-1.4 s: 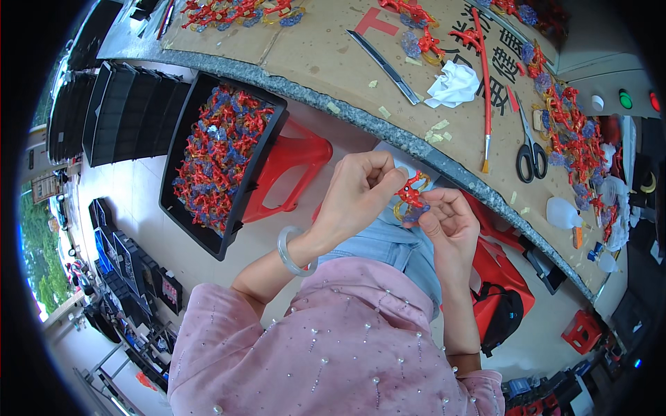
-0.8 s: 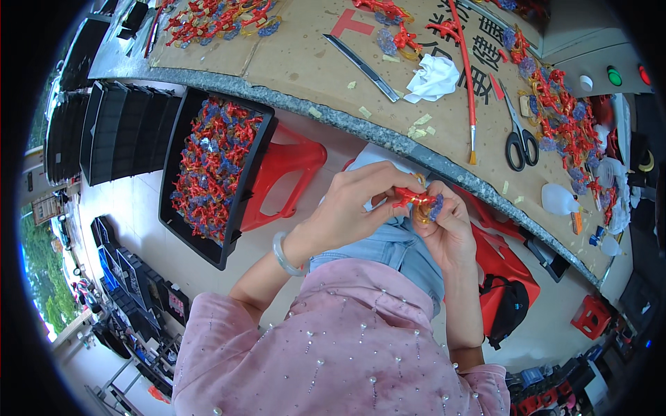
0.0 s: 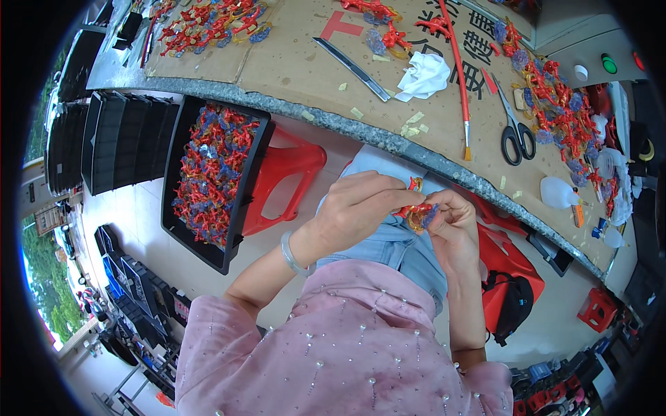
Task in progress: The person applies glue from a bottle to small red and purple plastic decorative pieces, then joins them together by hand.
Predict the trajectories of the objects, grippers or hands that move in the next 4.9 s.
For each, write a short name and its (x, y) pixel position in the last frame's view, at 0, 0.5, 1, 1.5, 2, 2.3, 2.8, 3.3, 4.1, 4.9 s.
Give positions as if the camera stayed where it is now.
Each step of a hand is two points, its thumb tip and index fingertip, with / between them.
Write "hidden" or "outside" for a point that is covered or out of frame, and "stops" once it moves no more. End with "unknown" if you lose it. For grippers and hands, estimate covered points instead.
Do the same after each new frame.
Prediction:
red and purple plastic ornament: (417, 211) (409, 208) (411, 214) (402, 213) hidden hidden hidden hidden hidden hidden
red and purple plastic ornament: hidden hidden hidden hidden hidden hidden hidden outside (431, 216) (444, 221)
left hand: (393, 201)/(418, 195) (393, 194)/(415, 191) (390, 196)/(414, 195) (375, 204)/(397, 200) (197, 162)/(196, 159) (229, 12)/(228, 8) outside outside (426, 231)/(431, 190) (445, 252)/(450, 201)
right hand: (430, 218)/(425, 202) (427, 214)/(421, 204) (420, 218)/(418, 215) (416, 214)/(415, 207) (402, 211)/(398, 207) (402, 210)/(397, 205) (401, 213)/(396, 208) (396, 221)/(391, 217) (449, 204)/(439, 210) (534, 216)/(540, 212)

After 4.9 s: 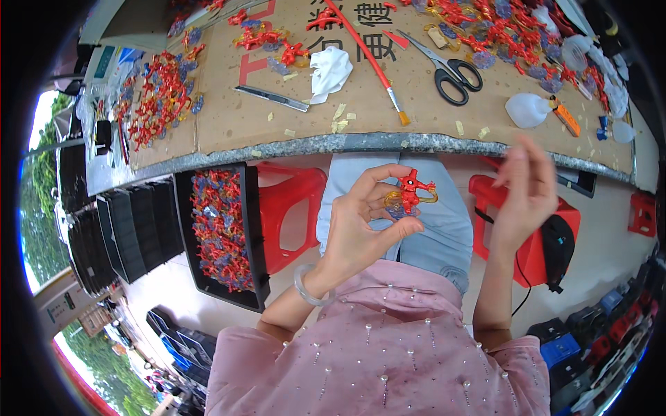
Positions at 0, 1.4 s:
red and purple plastic ornament: (409, 194) (391, 179)
white plastic glue bottle: (529, 110) (478, 209)
left hand: (423, 225)/(407, 172) (402, 201)/(393, 144)
right hand: (509, 148)/(517, 140) (461, 224)/(478, 187)

